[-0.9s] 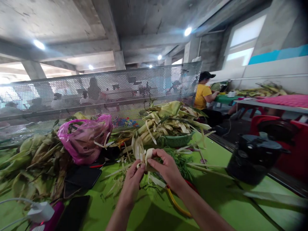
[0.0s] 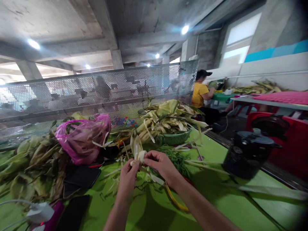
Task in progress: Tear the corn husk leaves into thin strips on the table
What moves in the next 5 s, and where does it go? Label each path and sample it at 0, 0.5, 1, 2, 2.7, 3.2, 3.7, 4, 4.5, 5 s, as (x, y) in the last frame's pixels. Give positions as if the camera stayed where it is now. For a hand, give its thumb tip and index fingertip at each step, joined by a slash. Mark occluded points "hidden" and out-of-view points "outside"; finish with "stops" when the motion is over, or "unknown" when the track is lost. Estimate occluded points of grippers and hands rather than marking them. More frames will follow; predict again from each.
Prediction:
pale corn husk strip bundle: (139, 159) (139, 159) (140, 161) (138, 159) (142, 164) (145, 164) (141, 161) stops
left hand: (140, 160)/(140, 165) (139, 159)/(139, 162) (139, 158)/(140, 161) (136, 158)/(136, 162) (143, 162)/(141, 169) (148, 167)/(150, 173) (142, 160)/(143, 166) (142, 161)/(145, 161) (144, 162)/(146, 164) (143, 163)/(142, 169)
right hand: (143, 160)/(144, 161) (142, 166)/(143, 162) (145, 160)/(148, 164) (141, 163)/(145, 167) (145, 163)/(142, 160) (146, 159)/(144, 157) (145, 156)/(148, 159) (143, 157)/(144, 164) (144, 160)/(144, 160) (152, 150)/(149, 148)

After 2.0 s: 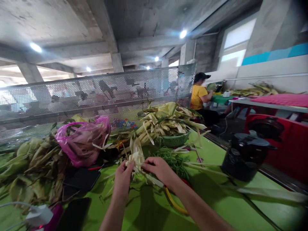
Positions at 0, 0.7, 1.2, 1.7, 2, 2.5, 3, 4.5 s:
pale corn husk strip bundle: (137, 161) (141, 166) (144, 166) (140, 163) (139, 163) (142, 164) (140, 164) (141, 168)
left hand: (135, 160)/(135, 164) (142, 164)/(140, 171) (147, 169)/(149, 174) (141, 162)/(142, 168) (141, 163)/(144, 163) (143, 164)/(145, 166) (142, 165)/(141, 171) (147, 170)/(143, 177)
right hand: (140, 165)/(144, 169) (144, 165)/(141, 162) (145, 160)/(143, 159) (144, 158)/(147, 161) (142, 159)/(143, 165) (143, 162)/(143, 162) (150, 152)/(148, 150) (148, 165)/(147, 167)

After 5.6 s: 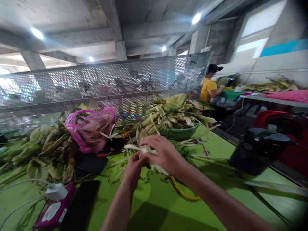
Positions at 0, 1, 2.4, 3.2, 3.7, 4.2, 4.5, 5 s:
pale corn husk strip bundle: (144, 151) (135, 151) (142, 156) (150, 158) (149, 158) (144, 153) (146, 153) (147, 153)
left hand: (149, 154)/(148, 157) (138, 147)/(139, 148) (144, 149)/(145, 152) (157, 157)/(155, 162) (162, 162)/(163, 165) (140, 146)/(147, 149) (145, 150)/(148, 154) (147, 150)/(150, 155)
right hand: (148, 152)/(143, 149) (145, 166)/(143, 167) (157, 149)/(159, 144) (154, 144)/(156, 146) (139, 146)/(141, 145) (150, 160)/(153, 165) (154, 153)/(157, 158) (153, 152)/(151, 153)

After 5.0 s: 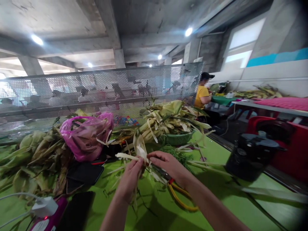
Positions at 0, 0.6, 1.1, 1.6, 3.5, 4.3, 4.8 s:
left hand: (144, 158)/(146, 162) (143, 157)/(147, 159) (138, 155)/(141, 154) (140, 155)/(143, 158) unknown
right hand: (150, 159)/(148, 160) (149, 155)/(152, 159) (149, 160)/(150, 160) (144, 169)/(147, 173) (150, 156)/(151, 153) (148, 158)/(148, 159) (146, 160)/(147, 161)

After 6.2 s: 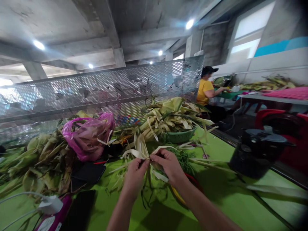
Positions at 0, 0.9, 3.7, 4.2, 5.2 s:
pale corn husk strip bundle: (148, 158) (139, 161) (141, 157) (142, 156) (145, 159)
left hand: (151, 159)/(152, 157) (153, 164)/(156, 161) (142, 155)/(143, 155) (142, 156)/(143, 156) (143, 160)/(140, 164)
right hand: (150, 154)/(152, 157) (143, 155)/(144, 158) (143, 152)/(142, 158) (145, 153)/(143, 154) (150, 158)/(150, 151)

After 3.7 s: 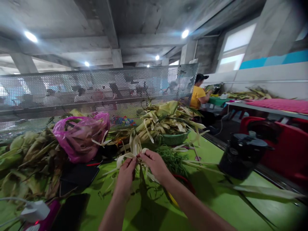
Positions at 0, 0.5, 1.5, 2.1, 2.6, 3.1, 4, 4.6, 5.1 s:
pale corn husk strip bundle: (138, 158) (139, 158) (141, 161) (141, 157) (141, 161) (141, 162) (135, 159) (135, 158) (130, 159)
left hand: (139, 157)/(139, 156) (138, 157)/(139, 158) (139, 161)/(136, 166) (138, 154)/(135, 156) (139, 159)/(139, 163) unknown
right hand: (140, 154)/(138, 159) (141, 154)/(139, 156) (147, 160)/(146, 153) (144, 154)/(145, 157) (143, 161)/(145, 161) (143, 160)/(144, 162) (136, 163)/(138, 165) (142, 158)/(142, 155) (138, 171)/(127, 167)

